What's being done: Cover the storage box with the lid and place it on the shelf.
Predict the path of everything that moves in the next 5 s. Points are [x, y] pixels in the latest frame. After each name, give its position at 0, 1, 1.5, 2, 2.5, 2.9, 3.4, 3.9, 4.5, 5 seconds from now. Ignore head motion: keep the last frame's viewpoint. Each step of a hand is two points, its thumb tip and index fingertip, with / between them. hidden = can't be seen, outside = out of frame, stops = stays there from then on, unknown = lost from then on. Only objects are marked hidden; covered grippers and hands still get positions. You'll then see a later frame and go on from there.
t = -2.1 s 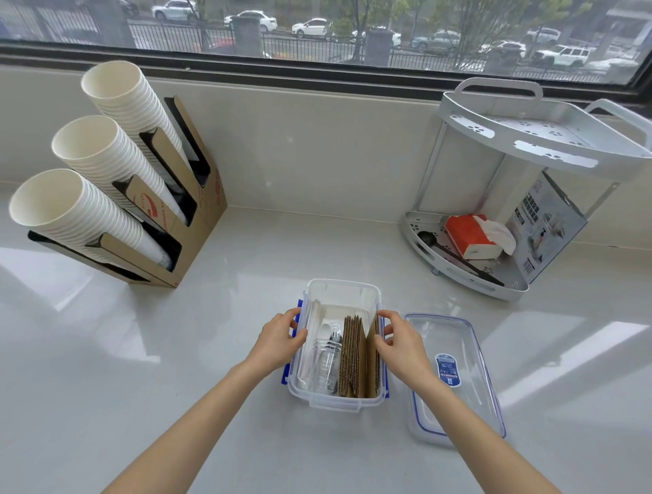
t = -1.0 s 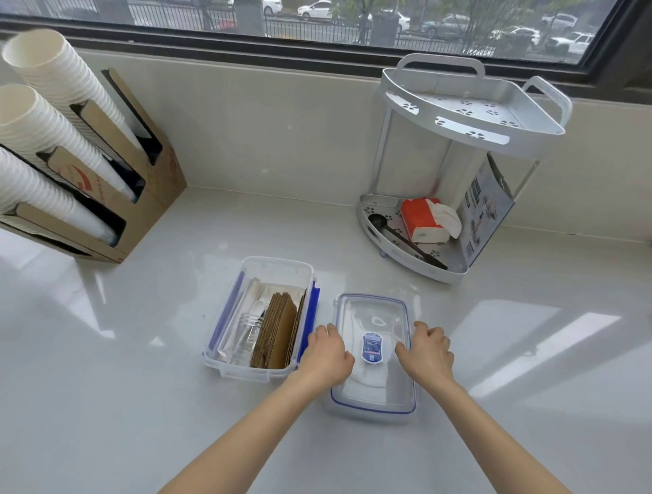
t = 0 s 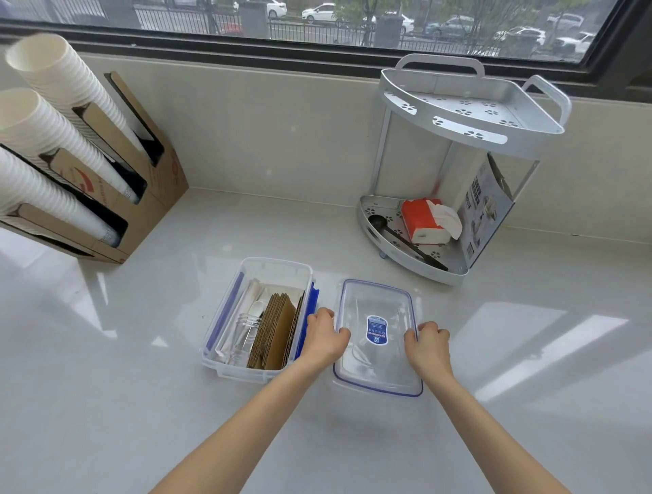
clear plastic lid with blue seal and label: [377, 336] [259, 309] stops
left hand: [340, 324]/[330, 309] [227, 294]/[222, 289] [228, 296]/[223, 290] [229, 299]/[223, 292] [229, 300]/[231, 281] stops
right hand: [413, 328]/[421, 330] [299, 305]/[310, 300] [297, 305]/[309, 299] [297, 309]/[309, 302] [292, 309]/[326, 313] [294, 310]/[303, 326] [295, 308]/[314, 304] [294, 302]/[304, 308] [290, 303]/[310, 295] [293, 305]/[303, 303]

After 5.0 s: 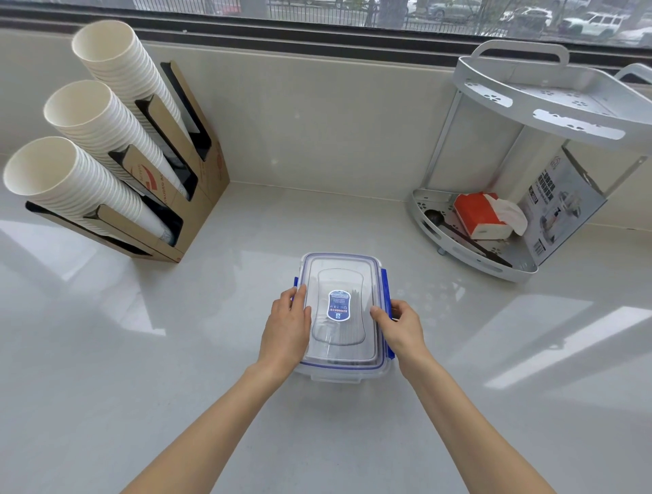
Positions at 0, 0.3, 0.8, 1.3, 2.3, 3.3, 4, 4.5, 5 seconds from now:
clear plastic storage box with blue latches: [340, 324] [340, 324] [339, 323] [339, 322] [339, 321] [353, 310] [447, 199] [587, 74] [646, 21]
clear plastic lid with blue seal and label: [339, 310] [340, 310] [339, 309] [339, 308] [339, 307] [354, 297] [448, 176] [591, 28] outside
left hand: [305, 304]/[301, 281] [305, 304]/[301, 280] [307, 305]/[289, 295] [307, 304]/[291, 301] [306, 299]/[301, 297] [317, 293]/[318, 292] [393, 169]/[397, 178] [523, 32]/[514, 53] outside/[596, 14]
right hand: [373, 306]/[378, 303] [375, 306]/[371, 304] [376, 304]/[373, 296] [376, 302]/[376, 293] [377, 303]/[375, 296] [394, 299]/[388, 308] [509, 165]/[491, 204] outside/[619, 67] outside

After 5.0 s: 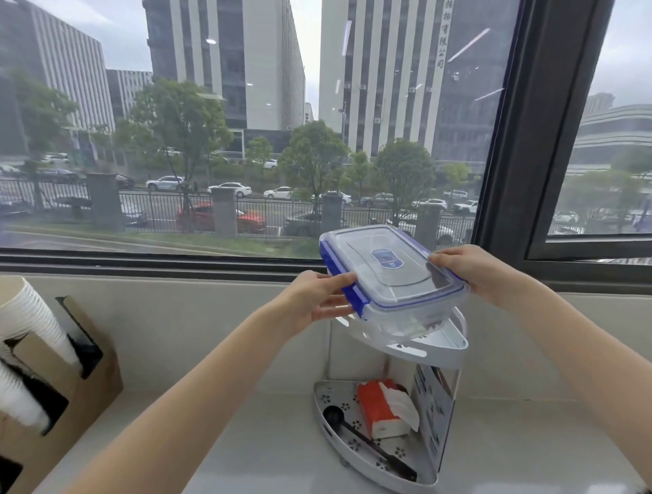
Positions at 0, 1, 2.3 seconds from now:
clear plastic storage box with blue latches: [393, 286] [398, 295] [389, 305]
clear plastic lid with blue seal and label: [389, 264] [396, 273] [387, 287]
left hand: [360, 278]/[358, 285] [382, 283]/[374, 291] [378, 301]/[370, 307]
right hand: [425, 256]/[421, 266] [425, 263]/[422, 263] [416, 273]/[410, 276]

